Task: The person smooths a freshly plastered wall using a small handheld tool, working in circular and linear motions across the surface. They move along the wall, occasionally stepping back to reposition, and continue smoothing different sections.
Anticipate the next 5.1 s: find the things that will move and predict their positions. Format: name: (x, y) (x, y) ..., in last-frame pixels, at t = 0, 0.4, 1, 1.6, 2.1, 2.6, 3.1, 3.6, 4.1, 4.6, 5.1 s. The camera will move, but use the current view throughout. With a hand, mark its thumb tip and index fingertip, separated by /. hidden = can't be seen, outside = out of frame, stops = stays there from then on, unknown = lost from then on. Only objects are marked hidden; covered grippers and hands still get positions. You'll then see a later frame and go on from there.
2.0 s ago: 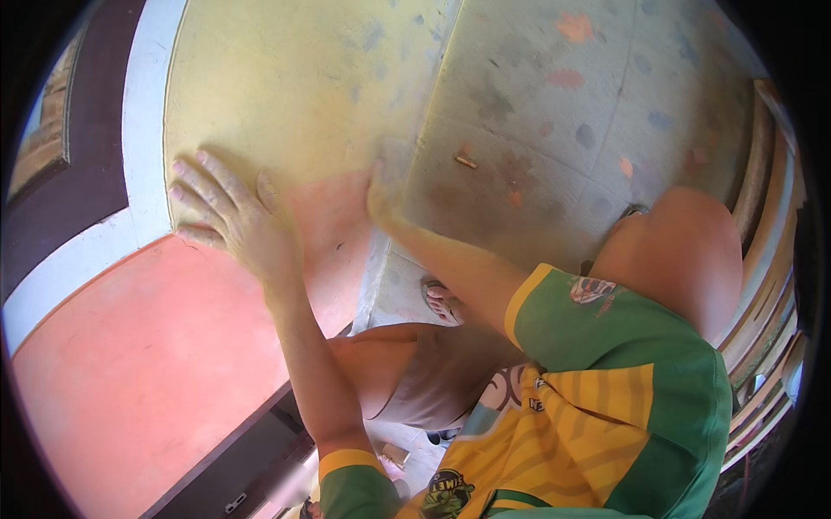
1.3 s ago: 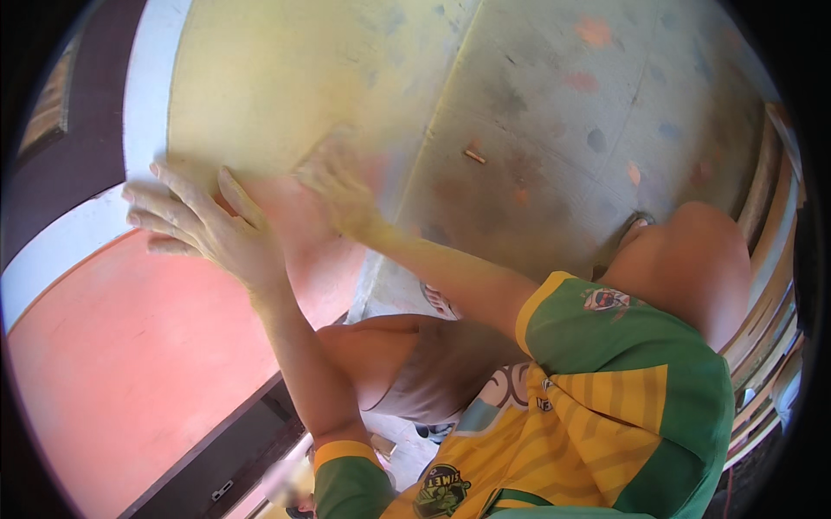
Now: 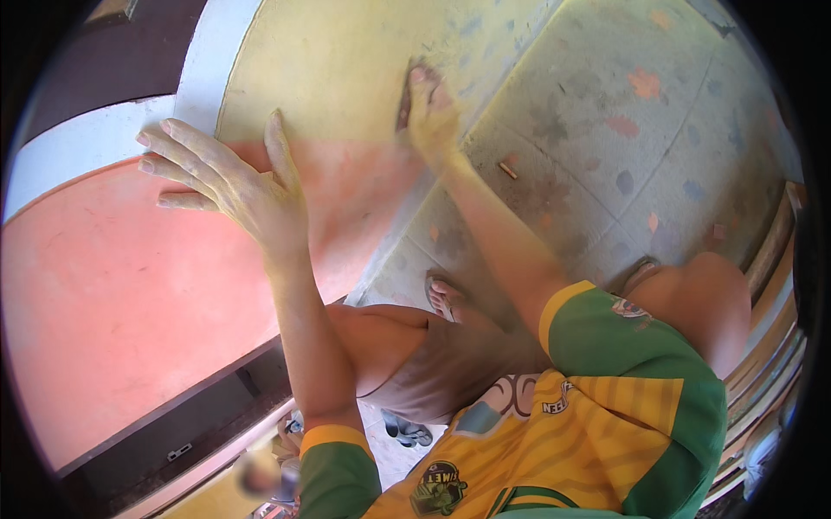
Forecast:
brown sandpaper piece: (415, 91) (441, 69) (401, 140) (384, 137) (393, 116) (365, 107) (333, 148) (309, 141) (291, 158) (294, 88) outside
left hand: (290, 110)/(169, 121) (289, 120)/(167, 121) (280, 128)/(167, 128) (280, 129)/(200, 107) (282, 134)/(201, 103) (279, 143)/(200, 105) (251, 134)/(187, 99) (222, 146)/(168, 117) (228, 155)/(177, 123) (230, 160)/(193, 121) (177, 216)/(147, 176)
right hand: (406, 81)/(407, 86) (430, 66)/(427, 62) (407, 126)/(417, 111) (395, 111)/(396, 103) (403, 93)/(399, 92) (381, 83)/(384, 78) (347, 116)/(345, 110) (304, 150)/(294, 136) (287, 159)/(273, 140) (321, 78)/(309, 59) outside

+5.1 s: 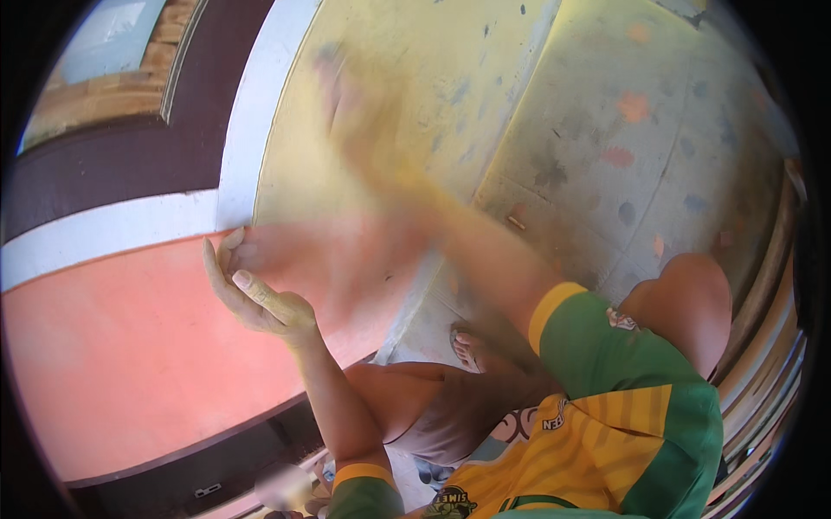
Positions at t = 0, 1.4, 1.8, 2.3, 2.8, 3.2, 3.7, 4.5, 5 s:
brown sandpaper piece: (332, 67) (412, 156) (368, 147) (318, 175) (335, 169) (310, 162) (304, 212) (334, 105) (314, 161)
left hand: (238, 267)/(211, 234) (390, 155)/(367, 137) (362, 153)/(352, 158) (305, 214)/(285, 200) (285, 229)/(243, 196) (270, 242)/(227, 205) (263, 261)/(213, 218) (244, 283)/(196, 237) (267, 263)/(215, 213)
right hand: (341, 86)/(346, 75) (394, 110)/(373, 135) (382, 125)/(366, 119) (313, 186)/(303, 146) (300, 208)/(308, 142) (277, 202)/(273, 143) (289, 257)/(273, 207) (288, 177)/(309, 107) (290, 208)/(292, 151)

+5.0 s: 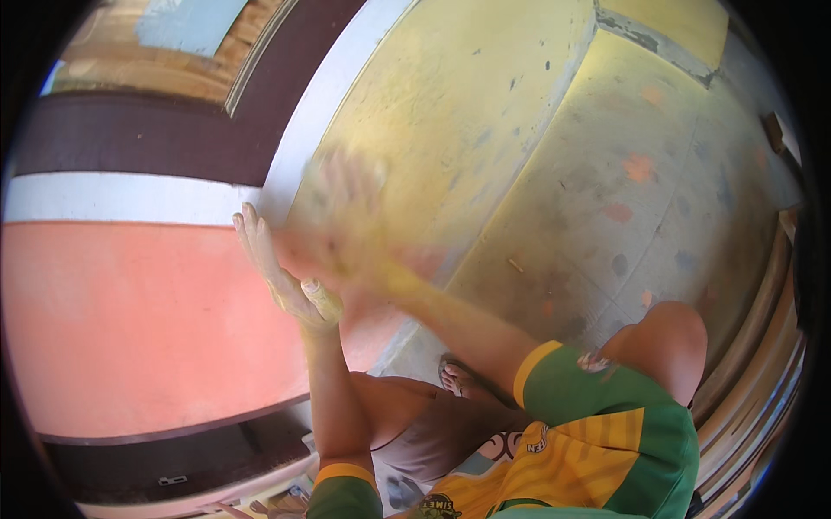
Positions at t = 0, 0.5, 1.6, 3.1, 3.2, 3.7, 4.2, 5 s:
brown sandpaper piece: (348, 179) (453, 66) (383, 105) (487, 211) (469, 234) (482, 189) (421, 150) (472, 39)
left hand: (306, 269)/(258, 210) (315, 267)/(276, 210) (379, 204)/(314, 159) (374, 214)/(323, 160) (380, 211)/(328, 156) (378, 218)/(331, 161) (370, 226)/(316, 169) (282, 295)/(218, 245)
right hand: (317, 220)/(330, 166) (404, 97)/(444, 62) (362, 125)/(403, 72) (479, 206)/(494, 194) (460, 220)/(478, 206) (470, 183)/(484, 163) (404, 154)/(415, 118) (420, 69)/(441, 37)

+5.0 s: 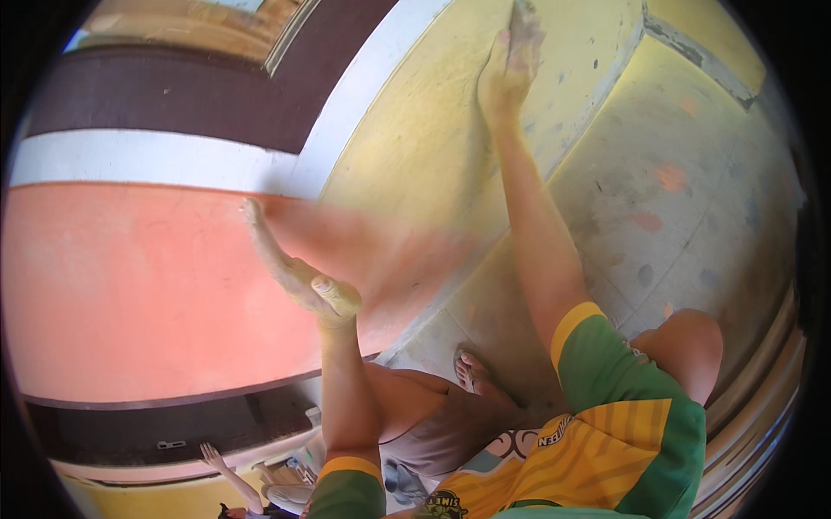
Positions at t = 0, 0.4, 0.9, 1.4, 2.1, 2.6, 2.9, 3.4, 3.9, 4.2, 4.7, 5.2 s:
brown sandpaper piece: (523, 32) (415, 121) (462, 149) (481, 188) (503, 165) (532, 123) (497, 4) outside outside (506, 50) (563, 112) (565, 144)
left hand: (314, 276)/(249, 218) (305, 279)/(240, 236) (347, 253)/(284, 192) (367, 226)/(310, 167) (402, 211)/(344, 156) (413, 193)/(353, 138) (408, 200)/(342, 140) (385, 225)/(325, 169) (383, 227)/(323, 168) (387, 228)/(323, 167) (403, 213)/(348, 154) (417, 198)/(369, 143)
right hand: (469, 57)/(491, 27) (403, 154)/(405, 118) (442, 156)/(455, 123) (458, 169)/(472, 140) (469, 161)/(484, 135) (513, 118)/(534, 100) (469, 24)/outside (473, 20)/outside outside (480, 60)/(497, 29) (539, 109)/(556, 92) (555, 140)/(571, 128)

